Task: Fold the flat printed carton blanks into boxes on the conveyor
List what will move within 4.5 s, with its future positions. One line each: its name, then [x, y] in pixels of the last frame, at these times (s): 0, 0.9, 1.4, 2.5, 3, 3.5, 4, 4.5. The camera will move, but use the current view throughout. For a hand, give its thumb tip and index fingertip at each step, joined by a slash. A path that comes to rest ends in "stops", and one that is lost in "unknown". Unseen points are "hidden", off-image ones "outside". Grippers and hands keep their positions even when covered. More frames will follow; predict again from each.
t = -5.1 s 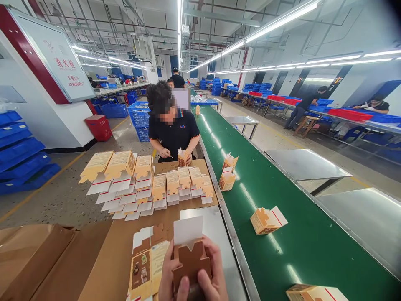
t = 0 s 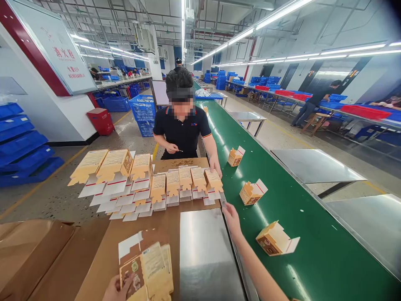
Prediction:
printed yellow and brown carton: [144, 272] outside outside [211, 182] [212, 186] stops
printed yellow and brown carton: hidden outside outside hidden [175, 280] outside outside [196, 296]
left hand: [133, 270]/[125, 278] outside/[179, 286] outside/[193, 300] unknown
right hand: [222, 206]/[223, 203] outside/[205, 275] outside [221, 185]/[221, 183] [197, 263]/[194, 247] outside/[215, 253] outside/[204, 300] outside/[199, 279]

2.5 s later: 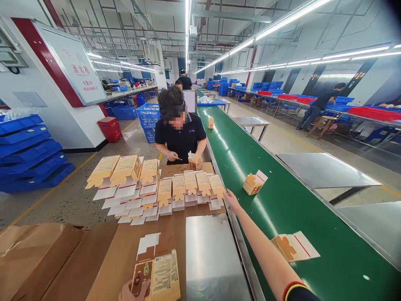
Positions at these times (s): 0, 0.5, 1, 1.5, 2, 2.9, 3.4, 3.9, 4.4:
printed yellow and brown carton: hidden [186, 277] outside outside [205, 291] [217, 185] [216, 189] stops
printed yellow and brown carton: hidden hidden [157, 287] [157, 287] [157, 287] [156, 275] [181, 280] [190, 294] outside
right hand: [226, 189]/[226, 187] [205, 263]/[201, 249] outside/[222, 254] outside/[212, 300] outside/[207, 281] [224, 189]/[225, 187] [197, 271]/[192, 257] outside/[199, 262] outside

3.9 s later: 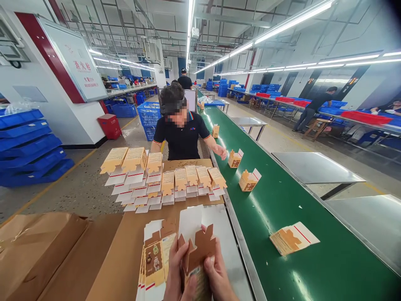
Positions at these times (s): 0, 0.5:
printed yellow and brown carton: [197, 249] [194, 258]
left hand: [188, 268]/[186, 247] [190, 264]/[193, 265]
right hand: [210, 260]/[203, 230] [204, 258]/[199, 267]

